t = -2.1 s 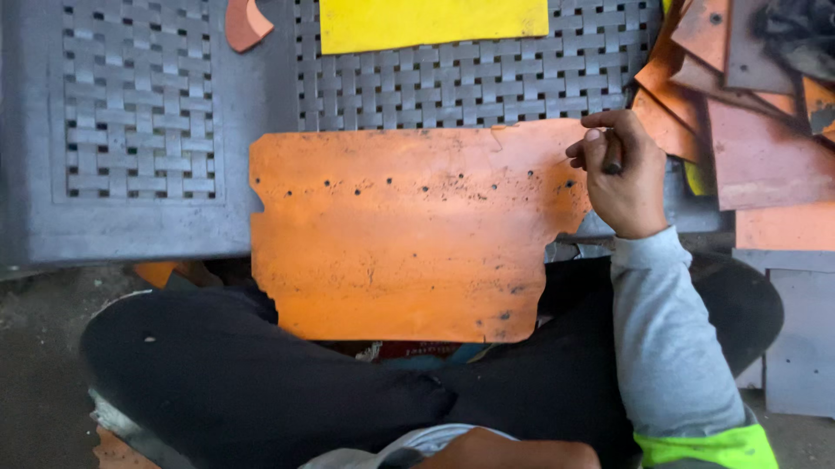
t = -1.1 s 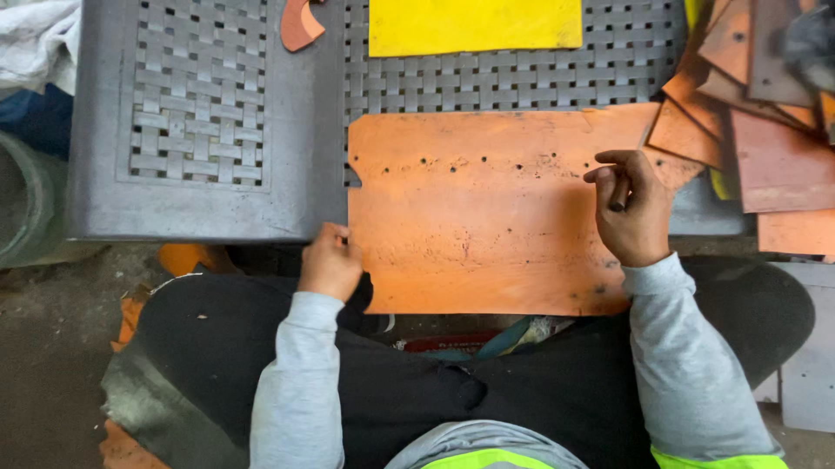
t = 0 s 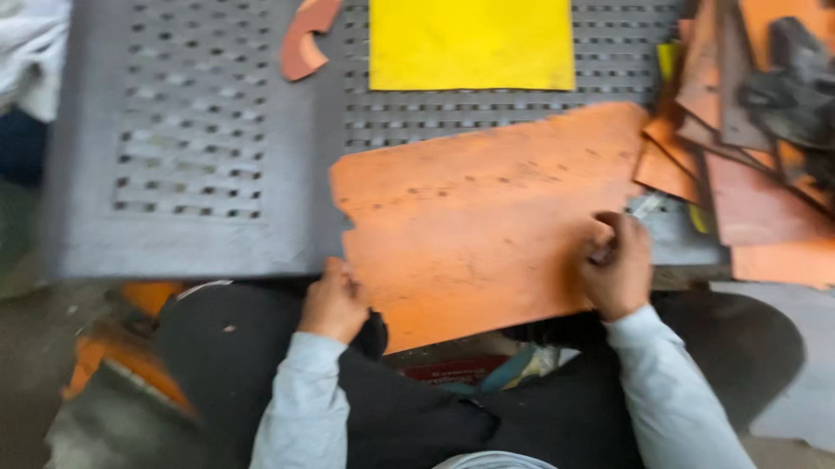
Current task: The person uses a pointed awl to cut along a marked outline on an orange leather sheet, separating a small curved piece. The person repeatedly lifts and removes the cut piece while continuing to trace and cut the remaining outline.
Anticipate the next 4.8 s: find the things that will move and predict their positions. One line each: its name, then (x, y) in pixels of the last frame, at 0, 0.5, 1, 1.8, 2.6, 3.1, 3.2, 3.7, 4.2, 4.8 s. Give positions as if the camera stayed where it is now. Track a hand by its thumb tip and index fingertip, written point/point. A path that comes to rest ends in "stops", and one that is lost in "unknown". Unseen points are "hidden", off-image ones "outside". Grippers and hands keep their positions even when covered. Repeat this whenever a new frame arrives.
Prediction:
large orange leather sheet: (489, 221) (505, 206) (518, 204) stops
wooden-handled awl: (613, 240) (572, 230) (477, 245) (434, 235) (429, 230) (430, 232) (428, 232) (424, 231) stops
small curved orange leather piece: hidden hidden (431, 243) (400, 244) (391, 233) (385, 232) stops
left hand: (359, 279)/(347, 271) (373, 266)/(367, 271) (414, 215)/(391, 192) (370, 224)/(364, 216) (367, 223)/(363, 223) (367, 220)/(361, 221) (369, 220)/(361, 223) (358, 226)/(362, 222) (368, 219)/(362, 222) (368, 219)/(362, 223)
right hand: (594, 242)/(601, 219) (549, 233)/(553, 214) (449, 269)/(446, 240) (404, 275)/(405, 247) (392, 266)/(392, 239) (392, 268)/(392, 241) stops

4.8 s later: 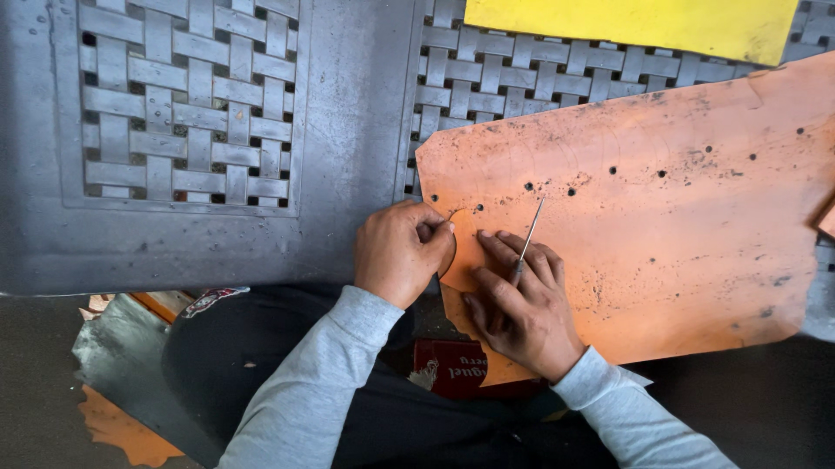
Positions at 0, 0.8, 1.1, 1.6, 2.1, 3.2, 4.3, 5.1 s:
wooden-handled awl: (519, 261) (511, 262) (507, 264) (544, 258) (549, 240) (509, 276) (535, 251) (541, 242)
small curved orange leather piece: (467, 248) (468, 246) (468, 250) (473, 252) (466, 246) (464, 224) (466, 232) (465, 231)
left hand: (449, 226)/(440, 229) (448, 225)/(440, 228) (422, 226)/(422, 215) (458, 280)/(468, 244) (461, 287)/(468, 240) (463, 289)/(468, 248) (461, 285)/(468, 254) (456, 281)/(470, 237)
right hand: (472, 295)/(475, 268) (473, 299)/(471, 273) (471, 298)/(470, 274) (516, 289)/(529, 231) (531, 228)/(529, 222) (479, 282)/(486, 257) (523, 240)/(519, 227) (532, 225)/(517, 222)

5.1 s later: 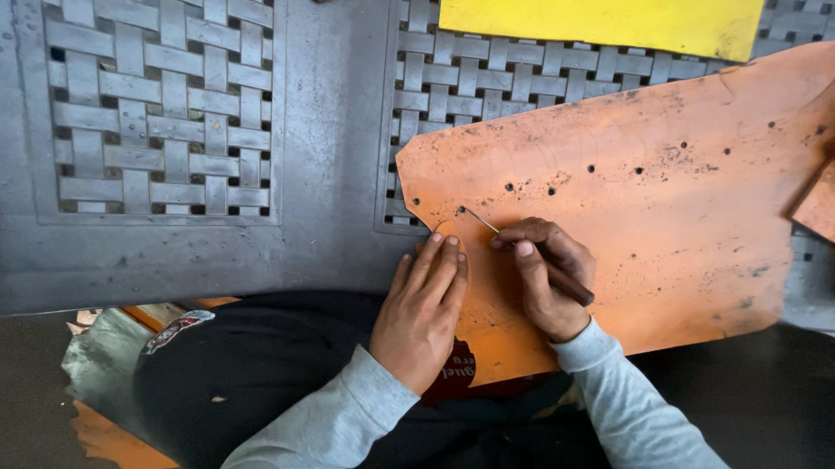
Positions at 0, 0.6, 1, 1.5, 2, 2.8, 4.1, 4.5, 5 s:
wooden-handled awl: (531, 257) (528, 257) (522, 263) (521, 261) (517, 261) (516, 243) (491, 379) (492, 388) (496, 361)
small curved orange leather piece: (455, 248) (454, 246) (452, 245) (452, 244) (451, 242) (454, 249) (458, 260) stops
left hand: (448, 298)/(461, 253) (446, 299)/(460, 249) (446, 294)/(460, 249) (445, 296)/(459, 247) (443, 291)/(458, 244) (453, 293)/(460, 252) (456, 288)/(462, 251) (452, 287)/(459, 255) (444, 266)/(461, 253)
right hand: (521, 241)/(507, 237) (519, 241)/(505, 240) (506, 252)/(499, 248) (505, 247)/(496, 247) (500, 244)/(492, 243) (498, 235)/(483, 255) (478, 368)/(479, 371) (477, 374)/(473, 379) (474, 346)/(462, 347)

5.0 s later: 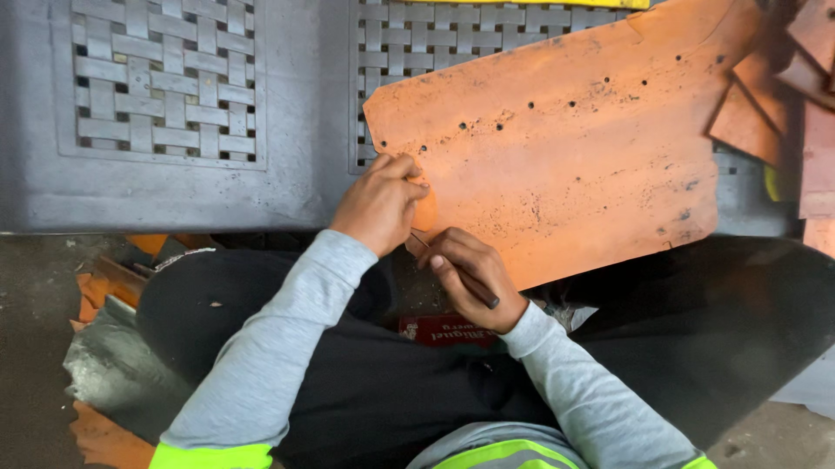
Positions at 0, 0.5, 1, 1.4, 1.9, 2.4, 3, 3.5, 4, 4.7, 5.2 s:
wooden-handled awl: (457, 271) (450, 275) (477, 285) (573, 123) (406, 160) (400, 164) (373, 157) (393, 120) (392, 114) (409, 111) (599, 170)
small curved orange leather piece: (424, 202) (419, 200) (422, 209) (419, 203) (411, 216) (416, 217) (423, 217) (404, 208) (404, 205) (405, 203) (417, 198)
left hand: (411, 204)/(426, 192) (413, 218)/(422, 198) (416, 209)/(420, 198) (454, 219)/(431, 197) (480, 216)/(452, 190) (484, 223)/(461, 204) (476, 228)/(458, 211) (439, 215)/(415, 184) (439, 208)/(419, 184) (439, 211)/(418, 184) (439, 232)/(414, 206)
right hand: (436, 258)/(427, 264) (426, 261)/(420, 264) (459, 261)/(458, 260) (543, 129)/(536, 125) (385, 173)/(408, 174) (386, 173)/(410, 176) (363, 176)/(374, 168) (375, 123)/(393, 122) (374, 121)/(395, 122) (397, 114)/(412, 116) (566, 168)/(570, 167)

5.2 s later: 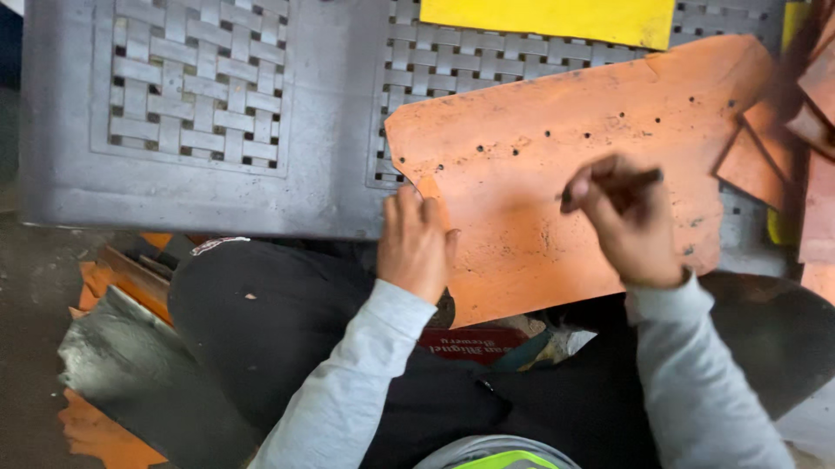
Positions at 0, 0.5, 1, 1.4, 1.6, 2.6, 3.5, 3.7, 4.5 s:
wooden-handled awl: (607, 189) (617, 211) (527, 221) (518, 221) (518, 217) (516, 214) stops
small curved orange leather piece: (433, 208) (408, 199) (484, 216) (477, 209) (477, 206) (474, 206) stops
left hand: (452, 241)/(430, 216) (401, 216)/(393, 199) (472, 180)/(496, 167) (446, 202)/(455, 192) (438, 191)/(463, 181) (421, 176)/(438, 177) (419, 184)/(443, 183) stops
right hand: (577, 186)/(580, 185) (601, 209)/(601, 198) (508, 252)/(503, 228) (506, 259)/(495, 234) (492, 255)/(490, 230) (477, 253)/(482, 224) (476, 249)/(481, 228) (477, 248)/(483, 230) (472, 249)/(485, 235)

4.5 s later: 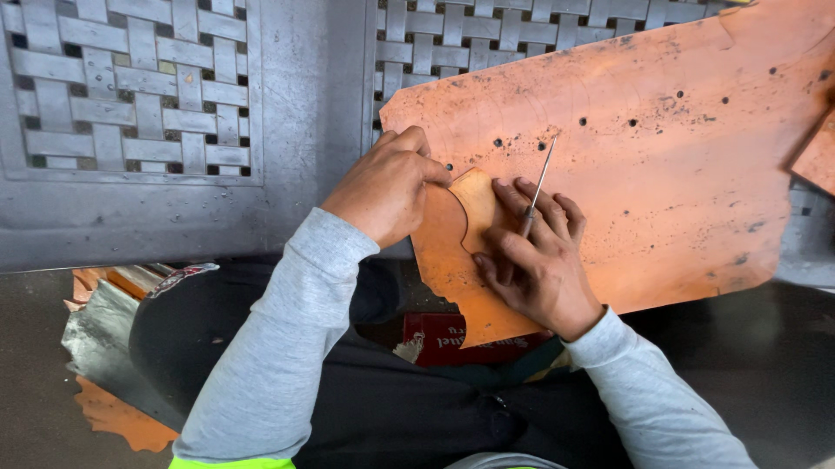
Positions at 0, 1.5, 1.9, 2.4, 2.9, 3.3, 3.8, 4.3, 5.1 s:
wooden-handled awl: (530, 216) (572, 169) (555, 169) (551, 200) (524, 308) (501, 333) (495, 326) (580, 294) (479, 122)
small curved orange leather piece: (478, 206) (468, 196) (470, 192) (471, 197) (474, 206) (480, 209) (480, 206) (460, 195) (459, 194)
left hand: (412, 186)/(446, 181) (469, 242)/(477, 204) (469, 243)/(476, 209) (465, 237)/(479, 212) (463, 241)/(474, 222) (460, 225)/(473, 222) (477, 228)/(477, 222) (477, 238)/(473, 221) (492, 245)/(479, 210)
right hand: (478, 260)/(493, 245) (556, 155)/(547, 153) (542, 159)/(538, 163) (532, 188)/(532, 195) (511, 290)/(512, 302) (492, 329)/(494, 316) (483, 322)/(482, 307) (557, 291)/(558, 267) (455, 122)/(461, 140)

